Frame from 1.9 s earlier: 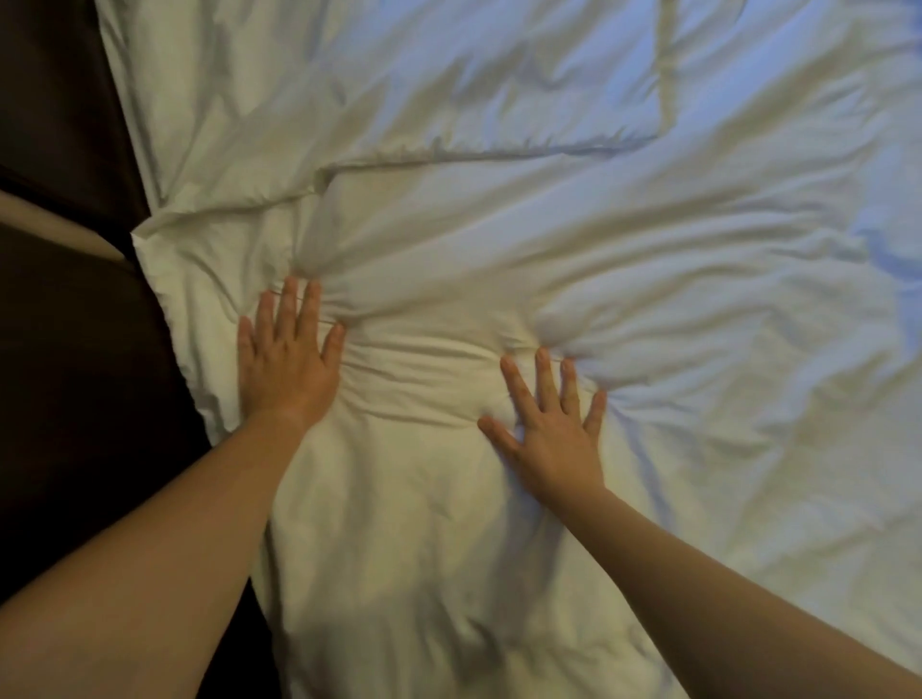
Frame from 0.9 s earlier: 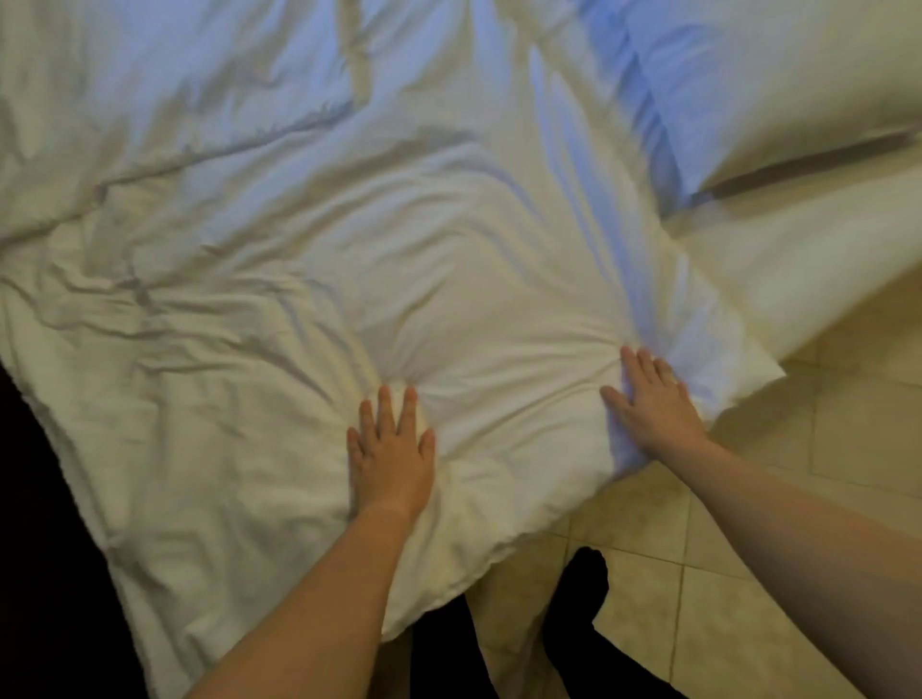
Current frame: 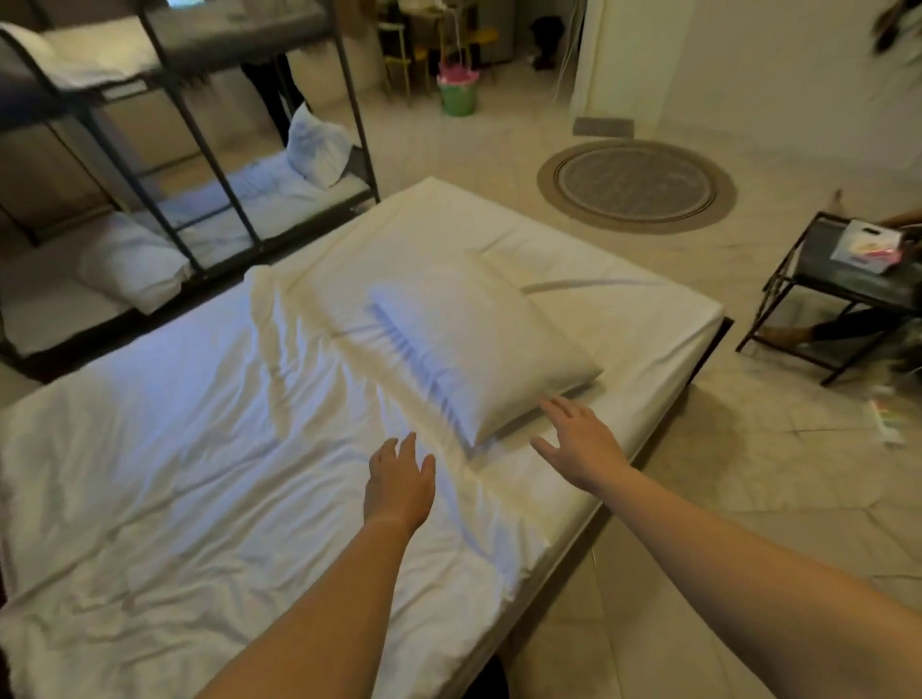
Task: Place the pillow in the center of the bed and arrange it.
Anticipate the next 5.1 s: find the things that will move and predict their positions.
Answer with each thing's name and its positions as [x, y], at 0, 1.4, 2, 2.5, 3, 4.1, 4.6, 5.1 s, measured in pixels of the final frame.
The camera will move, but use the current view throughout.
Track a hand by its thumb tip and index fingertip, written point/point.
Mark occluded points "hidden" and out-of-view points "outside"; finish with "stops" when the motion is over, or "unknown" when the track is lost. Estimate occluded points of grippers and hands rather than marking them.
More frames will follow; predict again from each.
left hand: [428, 453]/[411, 432] [642, 234]/[613, 224] [670, 169]/[644, 164] [692, 155]/[663, 155] [675, 143]/[647, 144] [611, 98]/[591, 102] [535, 87]/[517, 90] [479, 80]/[463, 84]
right hand: [533, 434]/[542, 395] [728, 218]/[727, 189] [742, 152]/[739, 134] [744, 129]/[728, 116] [710, 115]/[692, 102] [628, 74]/[611, 67] [556, 63]/[543, 57] [494, 60]/[482, 55]

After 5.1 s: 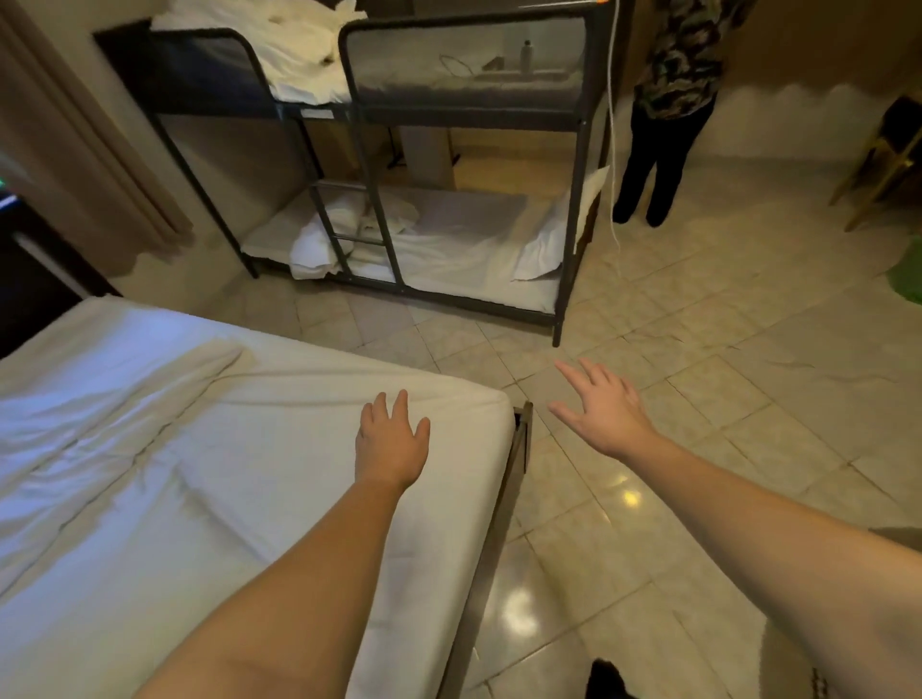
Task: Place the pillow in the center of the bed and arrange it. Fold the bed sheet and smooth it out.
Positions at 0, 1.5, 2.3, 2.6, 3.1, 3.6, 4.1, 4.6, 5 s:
left hand: [421, 417]/[399, 392] [425, 200]/[402, 205] [294, 185]/[272, 189] [245, 197]/[225, 205] [175, 217]/[154, 229] [98, 243]/[78, 258] [91, 257]/[80, 274] [99, 294]/[98, 312] [114, 323]/[121, 343]
right hand: [552, 399]/[563, 360] [460, 169]/[447, 158] [320, 159]/[307, 150] [266, 165]/[251, 159] [181, 186]/[161, 183] [106, 210]/[81, 210] [59, 236]/[29, 243] [49, 277]/[22, 290] [47, 321]/[26, 339]

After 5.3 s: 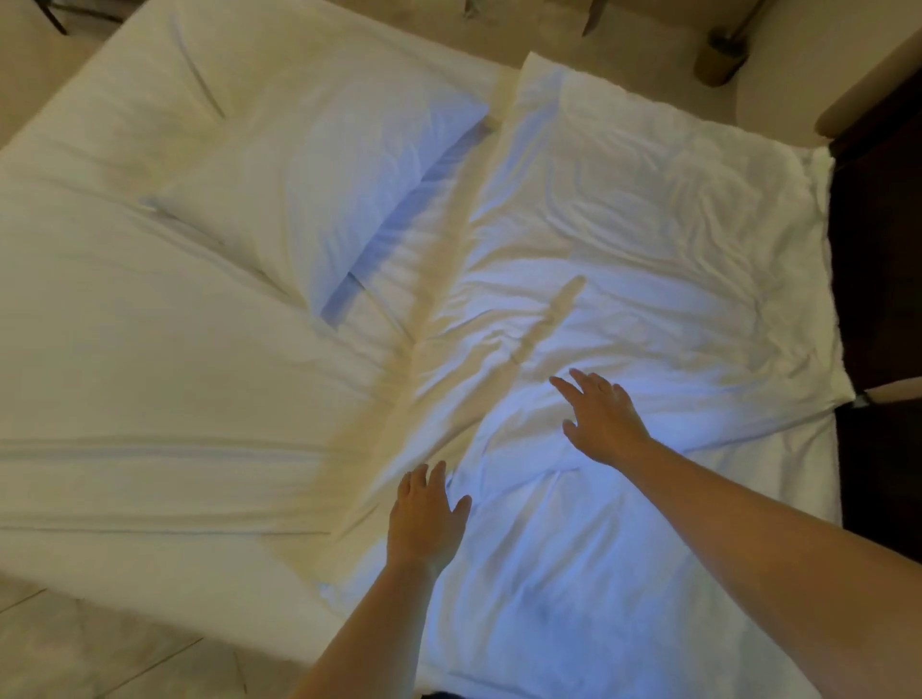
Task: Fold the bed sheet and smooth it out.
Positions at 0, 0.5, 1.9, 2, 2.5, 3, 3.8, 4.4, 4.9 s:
white folded bed sheet: [634, 375] [634, 375] [676, 394] [686, 406] [704, 425] [709, 415] [640, 403] [630, 394] [630, 394]
left hand: [466, 495]/[440, 462] [473, 482]/[463, 455] outside outside outside [483, 678]/[481, 635] [312, 631]/[340, 600] outside/[468, 623] [457, 683]/[477, 610]
right hand: [567, 418]/[558, 373] [552, 379]/[535, 360] outside outside outside outside/[722, 664] [566, 689]/[574, 607] outside/[667, 661] outside/[661, 659]

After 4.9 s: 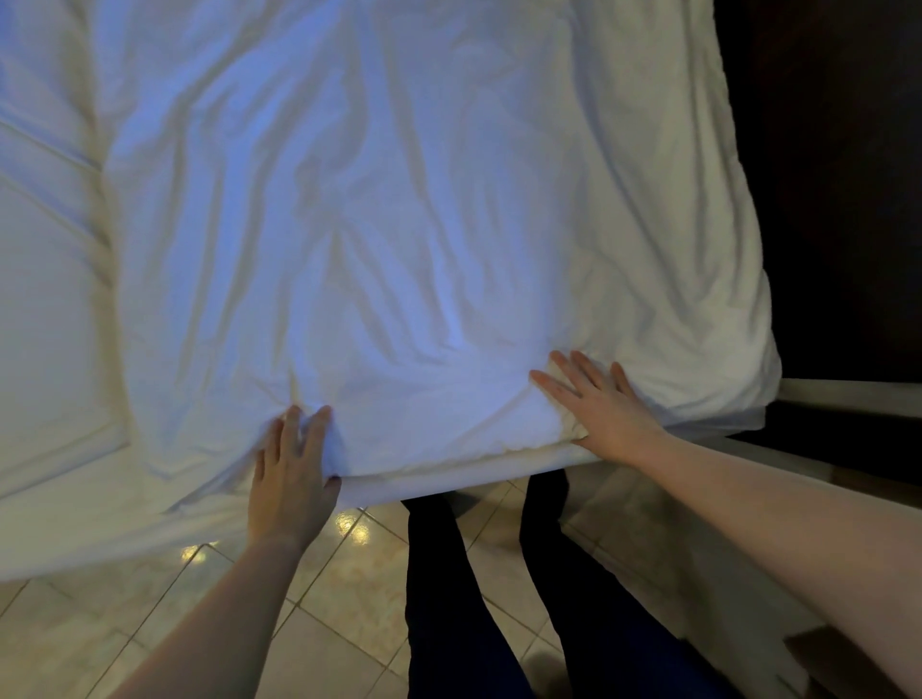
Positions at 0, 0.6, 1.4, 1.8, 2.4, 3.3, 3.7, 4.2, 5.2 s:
white folded bed sheet: [425, 101] [432, 102] [431, 78] [416, 29] [477, 192] [486, 147] [444, 30] outside outside
left hand: [332, 487]/[323, 415] [373, 458]/[329, 395] [292, 458]/[317, 390] [258, 490]/[282, 404] outside/[323, 630] [164, 522]/[230, 452] [178, 276]/[223, 261] outside [278, 19]/outside
right hand: [575, 439]/[541, 369] [580, 372]/[553, 343] [618, 389]/[561, 345] [669, 409]/[585, 353] [797, 629]/[687, 565] [849, 391]/[775, 377] [735, 211]/[703, 212] outside outside

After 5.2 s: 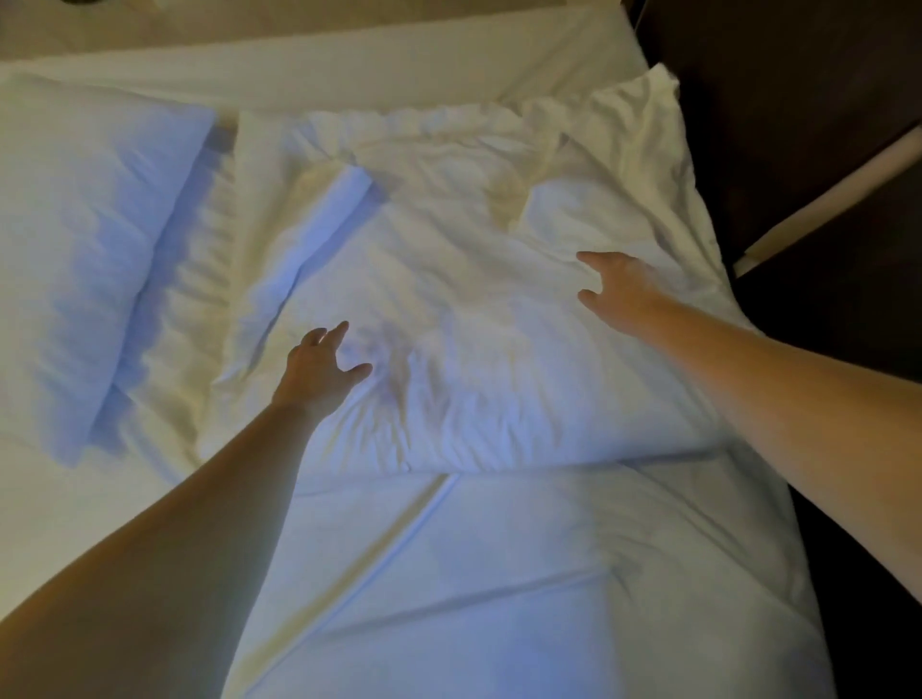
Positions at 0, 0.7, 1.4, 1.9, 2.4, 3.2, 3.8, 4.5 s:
white folded bed sheet: [468, 295] [478, 301] [486, 364] [501, 547] [545, 686] [510, 608] [504, 535] [505, 503]
left hand: [367, 368]/[341, 325] [339, 484]/[343, 423] [288, 548]/[314, 493] outside outside [376, 656]/[356, 596] [301, 523]/[274, 484] [317, 406]/[317, 387]
right hand: [583, 288]/[584, 249] [587, 441]/[580, 387] [648, 509]/[623, 466] outside/[676, 679] outside [656, 651]/[636, 610] [586, 525]/[602, 506] [611, 389]/[612, 330]

